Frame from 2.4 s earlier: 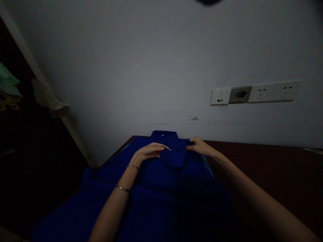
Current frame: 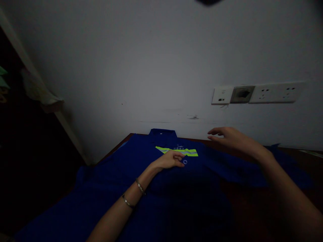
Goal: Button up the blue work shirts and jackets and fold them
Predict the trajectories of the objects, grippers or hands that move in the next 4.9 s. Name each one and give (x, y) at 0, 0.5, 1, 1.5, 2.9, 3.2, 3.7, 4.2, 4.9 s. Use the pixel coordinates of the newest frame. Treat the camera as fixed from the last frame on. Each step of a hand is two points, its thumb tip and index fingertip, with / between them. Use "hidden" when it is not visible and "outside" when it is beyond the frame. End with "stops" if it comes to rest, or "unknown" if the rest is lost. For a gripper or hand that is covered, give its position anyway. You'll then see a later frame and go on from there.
left hand: (185, 168)/(187, 160) (178, 155)/(176, 149) (178, 155)/(175, 149) (179, 155)/(176, 149) (179, 152)/(178, 151) (180, 150)/(178, 150) (178, 151)/(177, 150) (178, 150)/(177, 150) (174, 144)/(175, 146)
right hand: (209, 137)/(207, 135) (184, 150)/(178, 145) (184, 150)/(180, 148) (183, 151)/(180, 151) (182, 148)/(181, 149) stops

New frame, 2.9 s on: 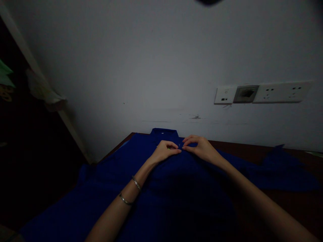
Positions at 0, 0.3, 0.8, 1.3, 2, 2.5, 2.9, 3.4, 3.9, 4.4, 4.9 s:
left hand: (181, 152)/(179, 150) (182, 150)/(180, 149) (180, 150)/(179, 150) (180, 150)/(178, 149) (176, 143)/(177, 146) (178, 147)/(178, 148) stops
right hand: (184, 148)/(183, 148) (184, 147)/(183, 148) (185, 147)/(184, 148) (185, 147)/(184, 147) (184, 148)/(182, 147) (184, 149)/(181, 146) (183, 148)/(179, 141) (182, 151)/(181, 147) (182, 151)/(179, 146) (184, 146)/(182, 142) (183, 146)/(182, 147)

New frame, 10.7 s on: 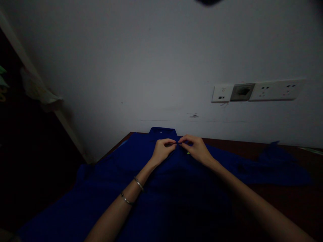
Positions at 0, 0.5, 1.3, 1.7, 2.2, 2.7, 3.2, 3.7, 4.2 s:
left hand: (176, 145)/(177, 143) (176, 147)/(179, 145) (175, 144)/(177, 146) (174, 148)/(176, 148) (174, 147)/(175, 148) (173, 149)/(174, 150) (173, 151)/(176, 152) (171, 150)/(173, 150) (172, 148)/(173, 149)
right hand: (182, 143)/(178, 143) (178, 143)/(177, 145) (178, 144)/(178, 147) (178, 146)/(176, 147) (177, 146)/(176, 148) (177, 148)/(176, 150) (178, 150)/(176, 152) (176, 148)/(176, 150) (176, 148)/(177, 148)

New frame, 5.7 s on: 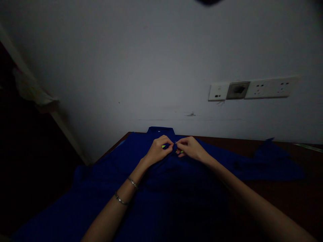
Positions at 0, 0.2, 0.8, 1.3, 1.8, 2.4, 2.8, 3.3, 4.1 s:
left hand: (172, 146)/(174, 147) (172, 145)/(173, 146) (170, 151)/(173, 152) (169, 152)/(171, 152) (168, 149)/(170, 150) (170, 146)/(172, 146) stops
right hand: (177, 146)/(174, 149) (176, 145)/(174, 147) (177, 150)/(175, 155) (176, 150)/(174, 155) (177, 148)/(174, 153) (169, 150)/(177, 150) (171, 151)/(177, 150) (176, 151)/(175, 153) (177, 148)/(174, 150)

